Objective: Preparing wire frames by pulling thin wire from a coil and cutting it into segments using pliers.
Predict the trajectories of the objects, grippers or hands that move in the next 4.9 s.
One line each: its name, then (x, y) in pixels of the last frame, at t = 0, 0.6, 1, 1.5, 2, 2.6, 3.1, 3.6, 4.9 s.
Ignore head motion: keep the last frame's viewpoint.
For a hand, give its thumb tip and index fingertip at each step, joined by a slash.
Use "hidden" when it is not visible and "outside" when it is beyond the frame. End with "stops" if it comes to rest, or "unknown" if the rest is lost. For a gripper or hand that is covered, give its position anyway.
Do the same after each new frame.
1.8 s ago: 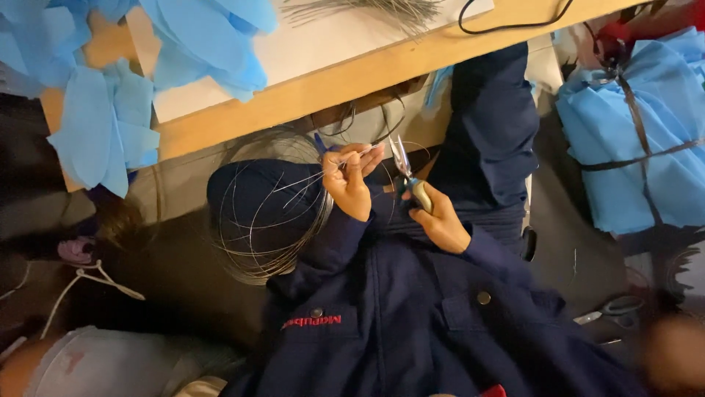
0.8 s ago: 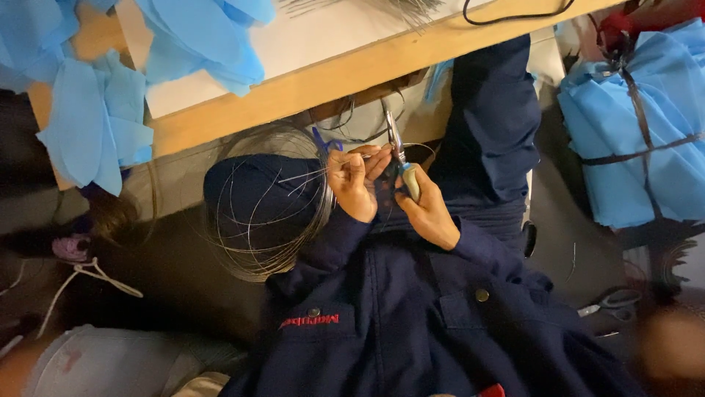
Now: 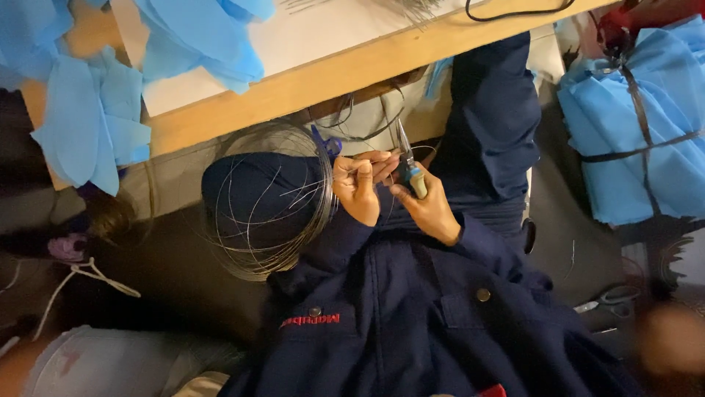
needle-nose pliers with blue-grey handles: (411, 168) (414, 163) (405, 184) (403, 206) (521, 148) stops
small bunch of thin wire segments: hidden hidden (368, 137) (400, 136) (419, 136) (423, 146) hidden hidden hidden
left hand: (363, 162)/(363, 163) (373, 157)/(377, 161) (376, 134)/(382, 141) (419, 144)/(420, 150) (439, 151)/(439, 157) (445, 169)/(444, 174) (422, 163)/(430, 163) (395, 160)/(412, 159) (386, 143)/(385, 119)
right hand: (387, 187)/(392, 181) (399, 170)/(408, 173) (394, 204)/(398, 206) (404, 224)/(407, 220) (503, 172)/(512, 185) (471, 150)/(468, 144) (431, 112)/(437, 108) outside outside

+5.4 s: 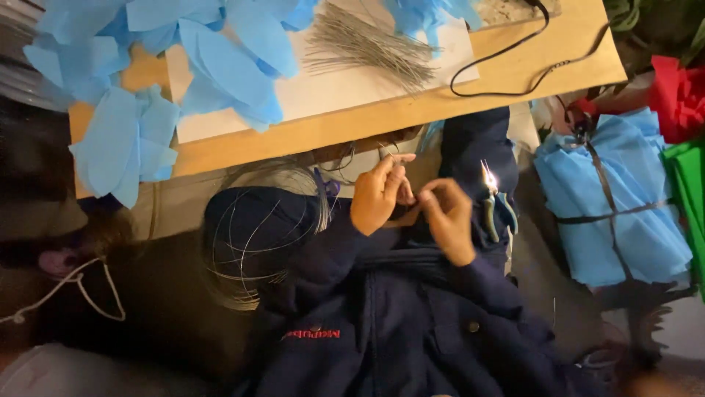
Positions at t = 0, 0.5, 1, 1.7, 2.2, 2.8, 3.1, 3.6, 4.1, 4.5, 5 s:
left hand: (401, 168)/(415, 157) (380, 149)/(381, 145) (374, 145)/(382, 146) (383, 144)/(395, 135) (414, 158)/(416, 153) (421, 167)/(424, 166) (422, 168)/(423, 168) (407, 159)/(407, 161) (374, 160)/(375, 163) (389, 171)/(384, 182) (363, 164)/(364, 174)
right hand: (425, 192)/(424, 189) (398, 201)/(402, 200) (399, 204)/(401, 202) (446, 191)/(453, 160) (439, 185)/(437, 171) (420, 178)/(425, 174) (419, 178)/(424, 175) (405, 183)/(412, 179) (396, 192)/(398, 190) (391, 192)/(394, 188) (387, 201)/(387, 195)

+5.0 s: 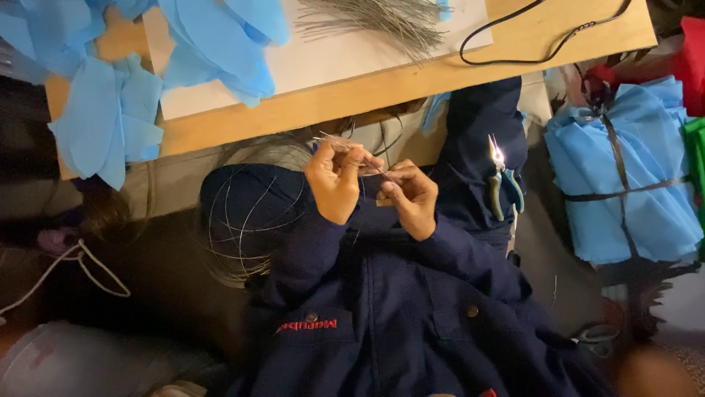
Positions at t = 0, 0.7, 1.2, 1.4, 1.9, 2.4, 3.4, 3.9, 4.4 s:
needle-nose pliers with blue-grey handles: (501, 174) (501, 174) (501, 174) (501, 174) (501, 174) (509, 171) (392, 195) stops
left hand: (357, 144)/(359, 155) (322, 123)/(327, 134) (336, 133)/(339, 139) (373, 149)/(370, 152) (365, 156)/(367, 164) (366, 169)/(365, 174) (356, 184)/(358, 189) stops
right hand: (385, 183)/(385, 176) (388, 159)/(382, 158) (387, 162)/(386, 164) (391, 162)/(392, 166) (423, 179)/(441, 158) (482, 187)/(511, 185) (390, 225)/(385, 216) (387, 219)/(386, 216) (374, 221)/(389, 217)

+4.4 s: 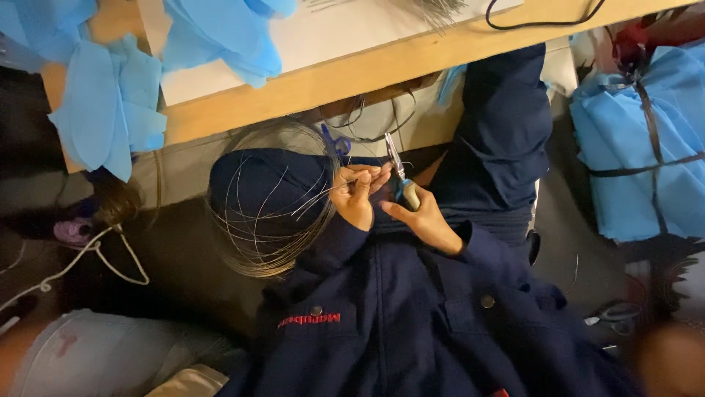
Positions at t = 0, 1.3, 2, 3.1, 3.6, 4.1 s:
needle-nose pliers with blue-grey handles: (402, 180) (408, 178) (519, 151) (515, 157) stops
coil of thin silver wire: (271, 197) (271, 197) (271, 197) (271, 197) (261, 196) (250, 198)
small bunch of thin wire segments: hidden (330, 169) (390, 167) (422, 166) hidden hidden
left hand: (365, 171)/(367, 176) (364, 157)/(366, 167) (420, 189)/(416, 196) (400, 195)/(406, 183) (373, 132)/(366, 122) (380, 112)/(383, 112)
right hand: (381, 206)/(398, 202) (389, 190)/(401, 195) (493, 166)/(523, 156) (414, 139)/(420, 134) outside (413, 127)/(414, 131)

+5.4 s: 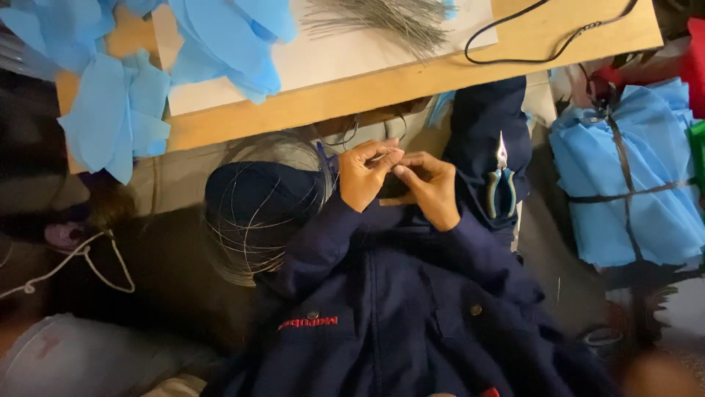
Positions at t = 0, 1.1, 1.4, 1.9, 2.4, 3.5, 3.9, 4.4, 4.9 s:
coil of thin silver wire: (268, 207) (265, 212) (267, 212) (267, 211) (264, 216) (274, 209) (264, 210) (253, 214) (257, 209)
left hand: (401, 152)/(399, 153) (379, 169)/(377, 170) (383, 165)/(382, 161) (364, 148)/(361, 151) (325, 130)/(321, 137) (339, 121)/(336, 128) (330, 121)/(330, 127) (362, 138)/(357, 139) (334, 136)/(336, 143)
right hand: (391, 170)/(394, 164) (380, 179)/(380, 179) (382, 175)/(381, 173) (374, 174)/(375, 166) (329, 192)/(330, 184) (381, 158)/(382, 154) (371, 173)/(368, 173) (377, 166)/(377, 163) (372, 176)/(380, 155)

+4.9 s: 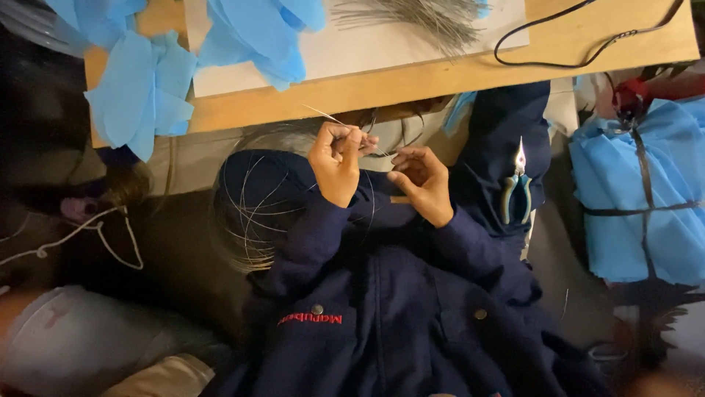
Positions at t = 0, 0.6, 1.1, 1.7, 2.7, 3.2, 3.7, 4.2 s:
needle-nose pliers with blue-grey handles: (518, 181) (518, 181) (518, 181) (521, 181) (401, 208) (404, 203) (392, 187) (391, 189)
left hand: (356, 130)/(356, 137) (360, 136)/(361, 142) (400, 157)/(395, 164) (365, 171)/(366, 179) (350, 173)/(351, 177) (348, 173)/(350, 177) (354, 177)/(357, 181) (353, 179)/(356, 182)
right hand: (389, 173)/(399, 153) (389, 174)/(391, 173) (411, 180)/(418, 168) (499, 196)/(520, 198) (405, 241)/(399, 226) (407, 243)/(398, 221) (391, 225)/(386, 210) (386, 221)/(383, 209)

